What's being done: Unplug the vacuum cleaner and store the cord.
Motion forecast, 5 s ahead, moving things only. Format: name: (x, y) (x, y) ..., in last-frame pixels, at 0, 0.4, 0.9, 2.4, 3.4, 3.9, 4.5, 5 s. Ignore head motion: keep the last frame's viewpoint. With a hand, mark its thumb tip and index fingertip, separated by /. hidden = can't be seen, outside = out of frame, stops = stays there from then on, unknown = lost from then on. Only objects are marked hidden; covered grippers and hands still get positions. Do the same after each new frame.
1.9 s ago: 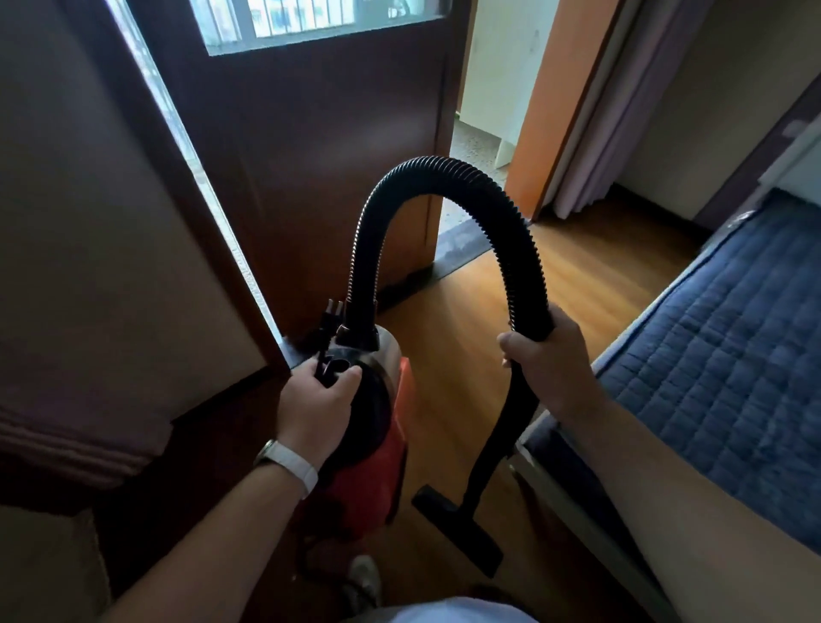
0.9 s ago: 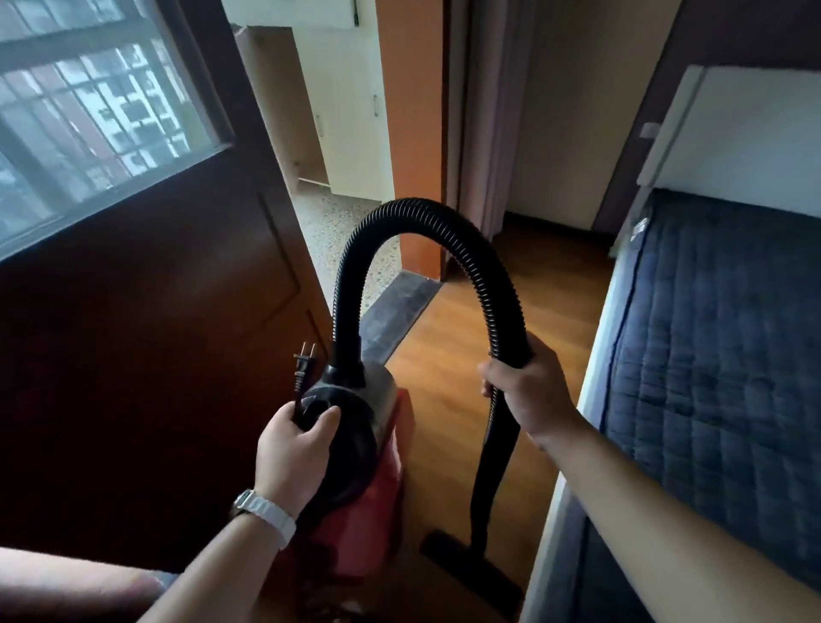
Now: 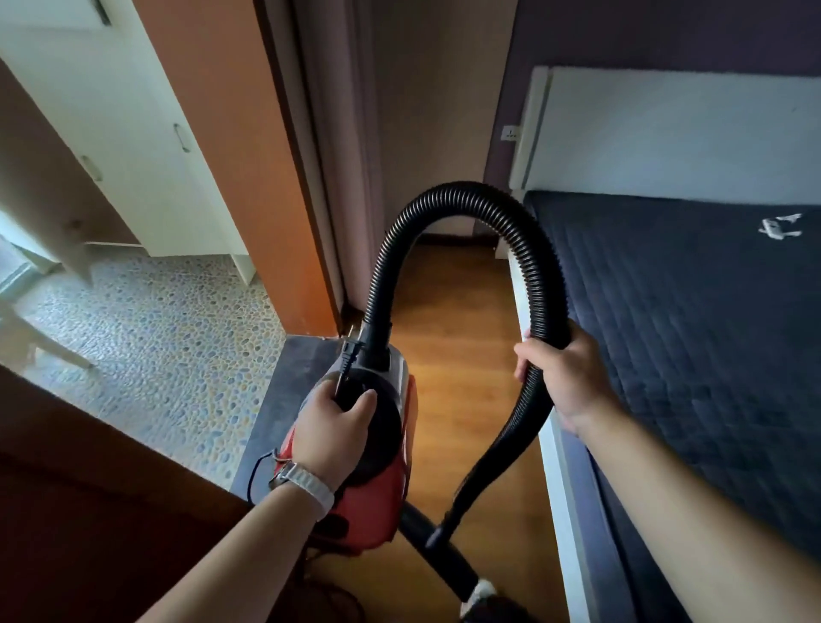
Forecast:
red canister vacuum cleaner: (366, 456) (419, 345) (454, 232) (448, 206) (439, 276) (437, 277) (433, 274) (434, 282)
black power cord with plug: (344, 370) (395, 276) (427, 181) (443, 216) (414, 275) (432, 294) (433, 296) (432, 307)
black ribbed vacuum hose: (516, 229) (534, 130) (562, 28) (482, 115) (460, 207) (458, 210) (465, 224) (465, 224)
left hand: (369, 391)/(367, 388) (412, 295)/(409, 299) (441, 195)/(437, 200) (443, 193)/(437, 197) (436, 264)/(432, 266) (435, 261)/(433, 261) (420, 272)/(421, 273) (409, 292)/(411, 293)
right hand: (516, 349)/(523, 347) (507, 260)/(514, 260) (526, 167)/(529, 172) (497, 165)/(500, 167) (467, 231)/(473, 226) (463, 236)/(471, 225) (439, 263)/(431, 259) (437, 280)/(434, 277)

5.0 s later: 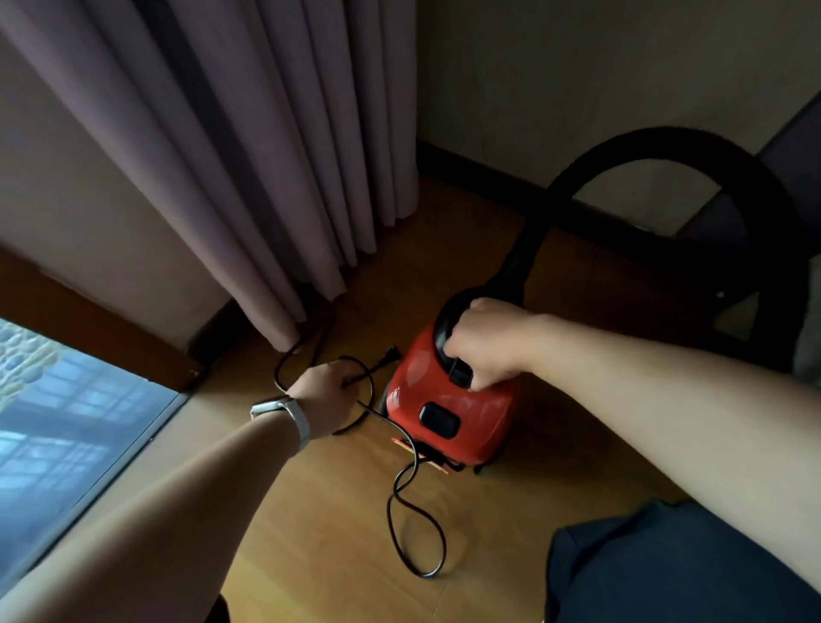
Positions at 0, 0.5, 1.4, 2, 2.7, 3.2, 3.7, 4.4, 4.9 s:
red canister vacuum cleaner: (455, 385) (490, 394) (494, 362) (501, 374) (497, 361) (501, 362) (511, 337) (503, 364) (497, 383)
black power cord with plug: (404, 475) (397, 492) (324, 453) (345, 421) (342, 431) (305, 433) (336, 480) (368, 474) (334, 421)
left hand: (356, 380)/(365, 383) (414, 356)/(415, 343) (371, 387)/(395, 355) (305, 352)/(322, 352) (370, 364)/(355, 368) (353, 324)/(354, 325) (376, 398)/(374, 403) (427, 408)/(408, 392) (349, 369)/(329, 380)
right hand: (468, 383)/(467, 365) (505, 391)/(526, 374) (506, 351)/(548, 325) (517, 360)/(559, 334) (518, 348)/(548, 323) (528, 352)/(574, 322) (536, 327)/(574, 299) (521, 347)/(567, 319) (519, 368)/(560, 332)

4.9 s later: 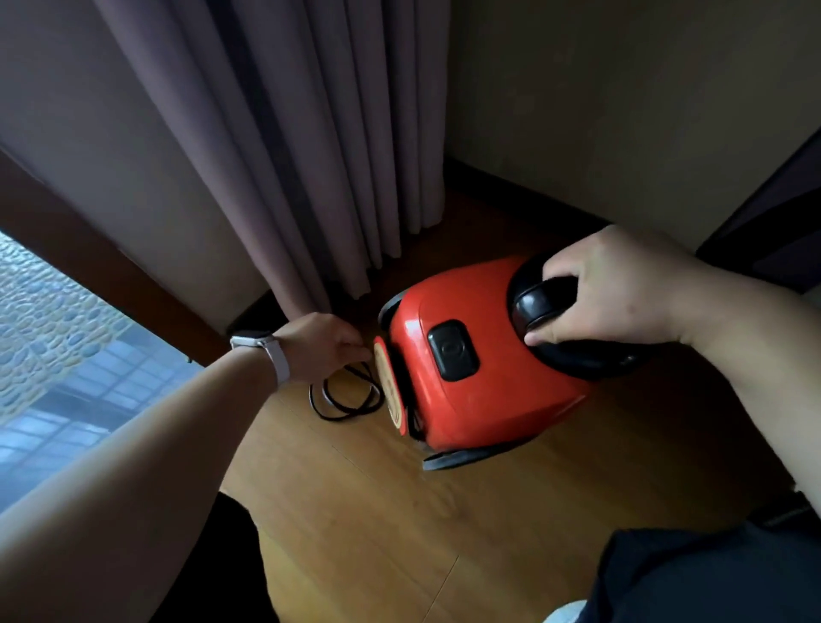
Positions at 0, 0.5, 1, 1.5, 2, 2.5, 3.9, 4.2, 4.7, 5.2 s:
red canister vacuum cleaner: (498, 353) (525, 318) (520, 320) (504, 344) (512, 319) (522, 322) (527, 322) (520, 317) (494, 357) (514, 305)
black power cord with plug: (353, 396) (381, 382) (448, 376) (361, 369) (361, 396) (416, 380) (369, 438) (316, 468) (396, 364) (399, 315)
left hand: (370, 350)/(351, 360) (399, 360)/(386, 393) (449, 369)/(435, 396) (400, 314)/(388, 318) (382, 346)/(382, 366) (416, 386)/(406, 393) (407, 393)/(402, 402) (415, 375)/(407, 376) (401, 341)/(386, 335) (371, 312)/(365, 338)
right hand: (517, 339)/(556, 311) (541, 302)/(580, 284) (532, 305)/(564, 283) (524, 331)/(567, 304) (534, 307)/(572, 287) (537, 300)/(581, 283) (543, 296)/(577, 275) (528, 293)/(571, 273) (509, 342)/(567, 314) (543, 286)/(596, 268)

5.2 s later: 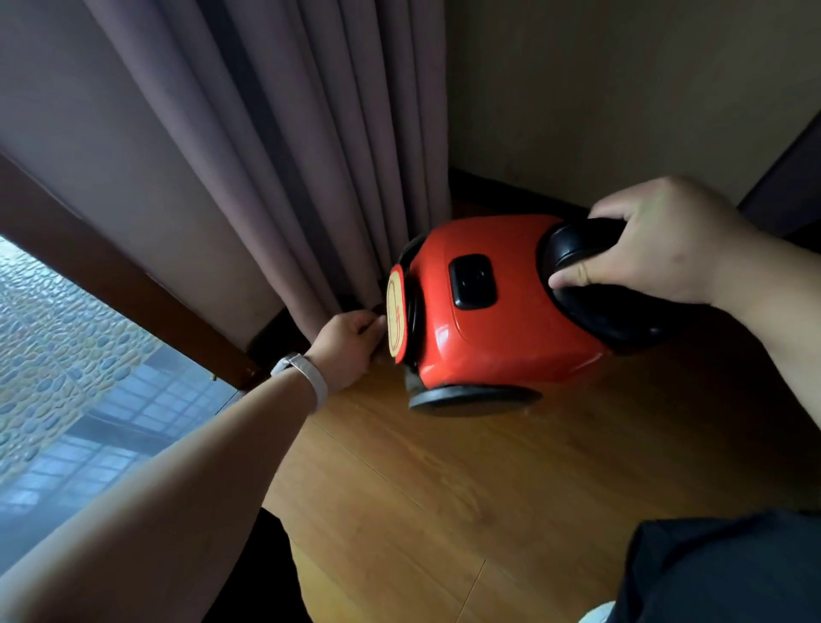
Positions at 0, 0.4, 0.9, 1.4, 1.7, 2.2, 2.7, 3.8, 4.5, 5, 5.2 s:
red canister vacuum cleaner: (520, 302) (532, 269) (506, 327) (500, 357) (513, 330) (529, 317) (527, 327) (512, 340) (532, 322) (517, 306) (516, 303)
black power cord with plug: (410, 321) (418, 361) (406, 350) (395, 365) (377, 380) (389, 434) (432, 362) (419, 377) (454, 397) (456, 378) (454, 368)
left hand: (384, 320)/(379, 345) (430, 351)/(402, 367) (417, 347)/(397, 331) (374, 327)/(372, 332) (382, 349)/(389, 368) (414, 390)/(415, 407) (434, 375)/(424, 377) (385, 329)/(400, 333) (446, 374)/(464, 364) (453, 364)/(464, 351) (453, 357)/(463, 350)
right hand: (545, 281)/(596, 261) (546, 255)/(605, 241) (518, 313)/(560, 286) (521, 334)/(563, 305) (541, 310)/(578, 285) (543, 284)/(578, 262) (538, 300)/(580, 274) (535, 320)/(578, 288) (535, 303)/(570, 283) (517, 290)/(550, 281) (513, 289)/(541, 279)

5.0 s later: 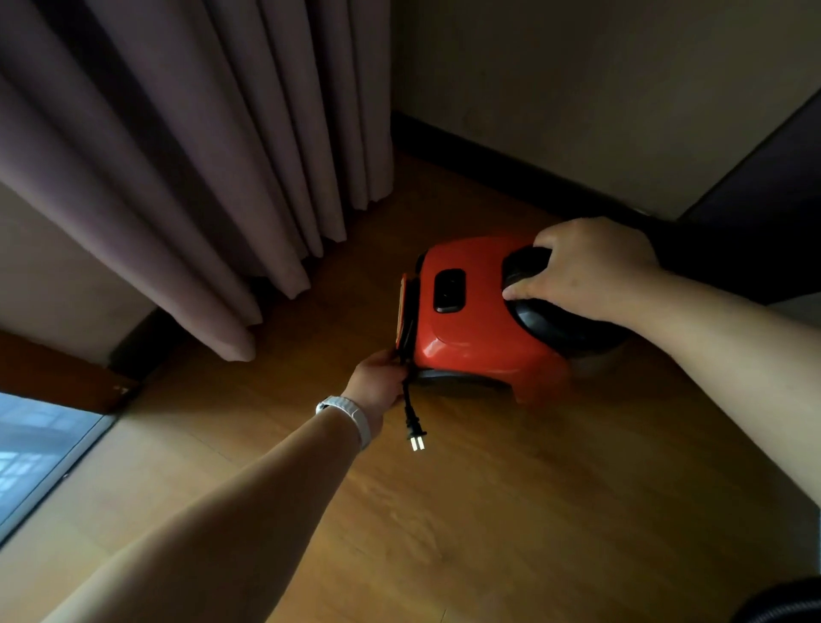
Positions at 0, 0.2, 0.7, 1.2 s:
red canister vacuum cleaner: (494, 311) (489, 303) (457, 301) (455, 300)
black power cord with plug: (408, 392) (404, 378) (395, 378) (394, 374)
left hand: (404, 375)/(417, 356) (403, 363)/(415, 354) (385, 369)/(388, 364) (380, 366)/(387, 358)
right hand: (496, 289)/(538, 276) (487, 284)/(522, 271) (450, 273)/(483, 258) (450, 274)/(484, 259)

